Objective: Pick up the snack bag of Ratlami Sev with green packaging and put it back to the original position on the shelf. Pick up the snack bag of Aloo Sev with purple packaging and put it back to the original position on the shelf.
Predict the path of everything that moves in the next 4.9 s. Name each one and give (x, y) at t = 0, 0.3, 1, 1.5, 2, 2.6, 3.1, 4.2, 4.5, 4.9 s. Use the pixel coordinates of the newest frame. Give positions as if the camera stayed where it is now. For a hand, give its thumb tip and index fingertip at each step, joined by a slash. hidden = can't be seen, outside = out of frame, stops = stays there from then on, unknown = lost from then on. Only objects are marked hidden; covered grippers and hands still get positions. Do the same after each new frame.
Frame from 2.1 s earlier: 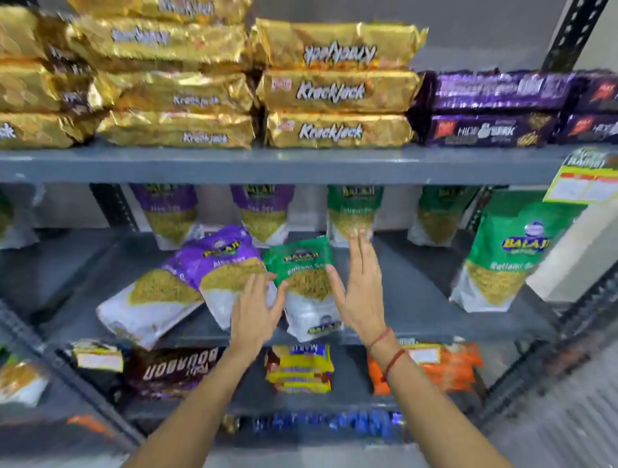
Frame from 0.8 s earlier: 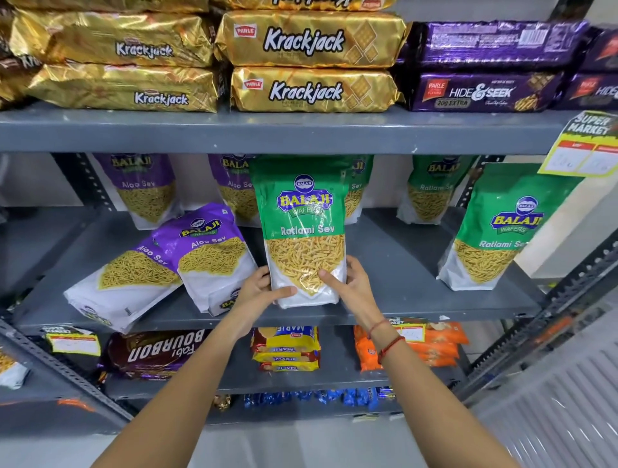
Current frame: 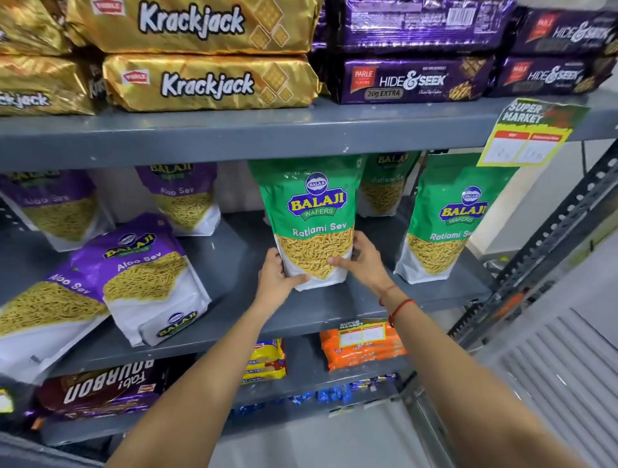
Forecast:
green Balaji Ratlami Sev bag: (313, 222) (326, 227) (332, 229) stops
purple Balaji Aloo Sev bag: (145, 278) (145, 278) (145, 278) (143, 277) (129, 254) (127, 252) (170, 244) (171, 250) stops
purple Balaji Aloo Sev bag: (46, 311) (46, 311) (46, 311) (46, 311) (46, 311) (46, 311) (46, 311) (57, 305) (51, 311) (2, 298)
left hand: (308, 279)/(289, 256) (313, 278)/(295, 259) (173, 268)/(162, 258) (141, 308)/(142, 318) (126, 326)/(119, 311) (131, 322)/(119, 301) (169, 311)/(158, 289) (20, 306)/outside (10, 319)/(10, 328) outside
right hand: (329, 261)/(340, 242) (333, 265)/(346, 247) (243, 281)/(253, 274) (157, 297)/(174, 293) (151, 326)/(182, 291) (154, 322)/(186, 284) (188, 308)/(219, 277) (64, 315)/(87, 323) (17, 338)/(46, 332) (8, 360)/(54, 320)

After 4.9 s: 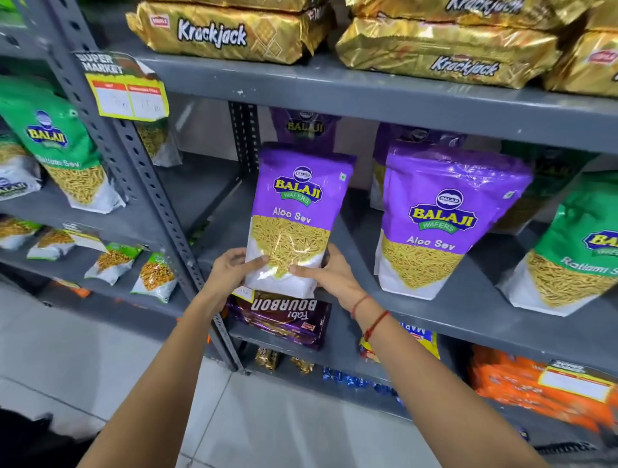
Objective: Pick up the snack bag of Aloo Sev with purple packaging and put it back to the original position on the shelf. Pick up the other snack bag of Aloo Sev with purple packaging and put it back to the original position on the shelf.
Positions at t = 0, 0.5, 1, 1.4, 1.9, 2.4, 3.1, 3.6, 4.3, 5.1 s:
purple Balaji Aloo Sev bag: (435, 225) (435, 225) (435, 225) (435, 225) (435, 225) (435, 225) (435, 225) (422, 221) (413, 217) (413, 217)
purple Balaji Aloo Sev bag: (294, 220) (295, 208) (282, 191) (283, 192) (267, 185) stops
left hand: (268, 258)/(260, 254) (270, 253)/(259, 245) (268, 241)/(258, 228) (270, 252)/(264, 228) (261, 243)/(250, 220) (262, 247)/(255, 226) (358, 280)/(351, 259) (383, 275)/(373, 258) (370, 278)/(358, 260) (526, 301)/(504, 275)
right hand: (290, 268)/(309, 249) (293, 262)/(314, 235) (288, 246)/(314, 213) (290, 256)/(312, 230) (278, 251)/(295, 235) (279, 255)/(295, 240) (412, 297)/(429, 294) (405, 285)/(428, 265) (433, 292)/(453, 280) (551, 303)/(586, 282)

